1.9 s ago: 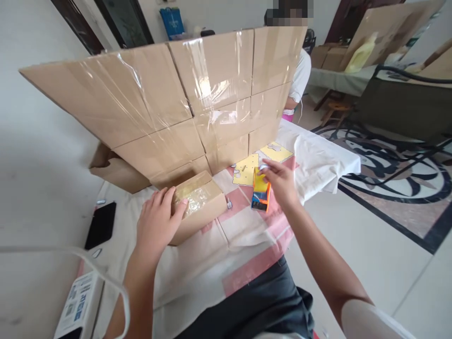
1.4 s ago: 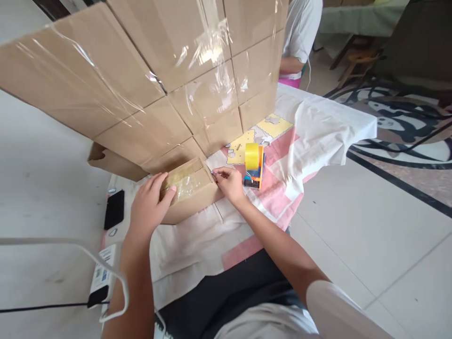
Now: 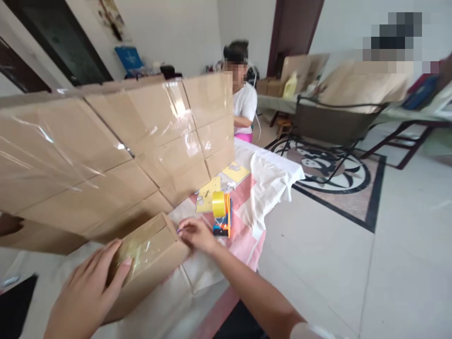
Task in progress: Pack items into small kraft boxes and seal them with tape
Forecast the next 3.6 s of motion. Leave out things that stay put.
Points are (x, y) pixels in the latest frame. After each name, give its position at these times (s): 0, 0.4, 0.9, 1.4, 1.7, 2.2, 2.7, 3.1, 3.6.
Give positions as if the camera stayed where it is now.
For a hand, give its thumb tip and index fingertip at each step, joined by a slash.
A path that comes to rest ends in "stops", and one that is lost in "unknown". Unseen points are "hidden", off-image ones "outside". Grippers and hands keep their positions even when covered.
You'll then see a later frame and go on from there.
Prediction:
small kraft box: (145, 264) (135, 280) (135, 271) (134, 269) (137, 270) (136, 272) (135, 264) (138, 263) (117, 282)
small white sticker: (179, 232) hidden hidden hidden (181, 255) (181, 258) (175, 249) (177, 242) hidden
left hand: (127, 259)/(126, 240) (110, 288)/(116, 257) (112, 280)/(112, 253) (110, 284)/(114, 252) (111, 285)/(114, 251) (112, 285)/(114, 252) (112, 279)/(114, 249) (108, 282)/(113, 251) (78, 308)/(64, 285)
right hand: (174, 235)/(182, 229) (158, 308)/(175, 252) (181, 262)/(174, 251) (183, 252)/(177, 246) (190, 247)/(180, 248) (184, 250)/(177, 253) (177, 247)/(178, 246) (162, 290)/(172, 248) (159, 285)/(171, 243)

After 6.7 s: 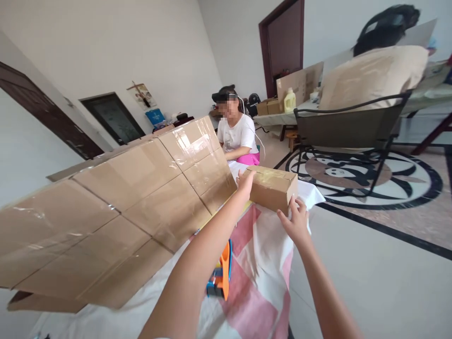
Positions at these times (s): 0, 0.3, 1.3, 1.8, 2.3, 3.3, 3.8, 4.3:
small kraft box: (271, 186) (255, 182) (255, 179) (241, 169) stops
small kraft box: (42, 303) (42, 303) (42, 303) (42, 303) (38, 296) outside outside outside
yellow snack box: hidden hidden hidden hidden (79, 272) outside outside outside
small white sticker: hidden hidden (279, 187) (246, 172) (246, 172) (246, 172) (246, 172) hidden
right hand: (279, 210)/(290, 195) (258, 202)/(272, 189) (267, 193)/(276, 187) (242, 183)/(251, 178) (64, 333)/(81, 332) outside/(3, 312) unknown

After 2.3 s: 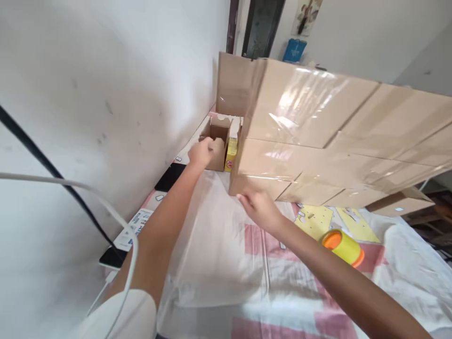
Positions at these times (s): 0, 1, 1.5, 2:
small kraft box: (214, 147) (179, 136) (223, 259) (275, 275)
yellow snack box: (232, 153) (201, 156) (235, 191) (305, 265)
left hand: (211, 152)/(212, 144) (176, 149)/(176, 145) (128, 278)/(144, 250) (217, 254)/(220, 243)
right hand: (240, 193)/(243, 201) (201, 155)/(205, 140) unknown

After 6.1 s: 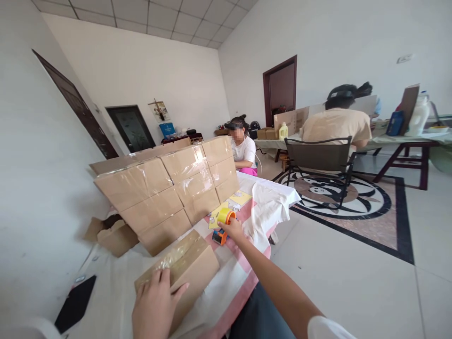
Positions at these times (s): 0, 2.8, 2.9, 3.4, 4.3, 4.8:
small kraft box: (180, 273) (172, 272) (172, 272) (172, 272) (175, 270) (173, 266)
orange and blue tape dispenser: (224, 225) hidden (235, 214) stops
strip of clear tape: hidden (178, 313) (174, 314) (188, 288) (171, 260) hidden
left hand: (179, 280)/(167, 277) (180, 295)/(181, 311) (179, 296)/(179, 313) (193, 306)/(194, 296) (174, 270)/(155, 266) (189, 282)/(171, 271)

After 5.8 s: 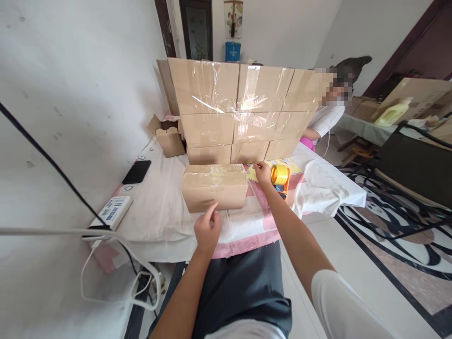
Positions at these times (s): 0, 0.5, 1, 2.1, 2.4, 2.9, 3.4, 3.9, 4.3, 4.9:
small kraft box: (215, 186) (215, 186) (199, 191) (196, 191) (198, 188) (197, 194) (200, 190) (203, 189) (203, 189) (209, 187)
small white sticker: (255, 166) (246, 192) (233, 197) (232, 198) (232, 194) (232, 203) (233, 197) (234, 199) (235, 195) (254, 168)
left hand: (213, 213)/(216, 204) (192, 208)/(178, 198) (176, 209)/(166, 202) (177, 210)/(165, 207) (179, 211)/(167, 208) (183, 208)/(167, 203) (184, 209)/(166, 201) (188, 208)/(170, 200) (187, 208)/(172, 199) (188, 206)/(177, 198)
right hand: (254, 165)/(253, 167) (245, 188)/(247, 191) (234, 194)/(235, 196) (235, 196)/(227, 196) (232, 196)/(226, 200) (232, 202)/(227, 207) (232, 199)/(231, 198) (234, 198)/(231, 198) (237, 197)/(231, 193) (255, 170)/(252, 170)

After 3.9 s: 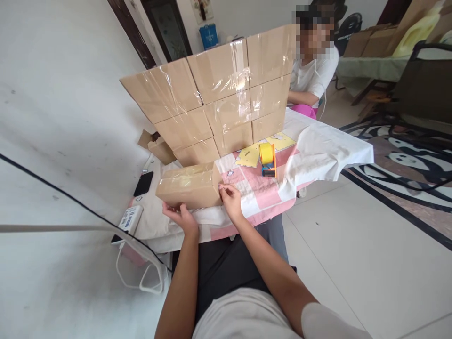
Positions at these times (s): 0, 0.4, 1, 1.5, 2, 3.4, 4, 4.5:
small kraft box: (189, 186) (190, 185) (195, 182) (195, 182) (197, 182) (199, 179) stops
small white sticker: (220, 187) (222, 184) (240, 153) hidden hidden (219, 188) (219, 182) (217, 180)
left hand: (183, 204)/(166, 201) (182, 205)/(168, 200) (183, 203)/(173, 198) (182, 203)/(175, 198) (183, 203)/(177, 198) (190, 175)/(195, 165) stops
right hand: (219, 186)/(218, 187) (223, 185)/(219, 182) (240, 155)/(238, 156) (236, 164)/(234, 162) (232, 172)/(229, 172) (220, 188)/(219, 189) (219, 183)/(220, 183) (221, 192)/(217, 180)

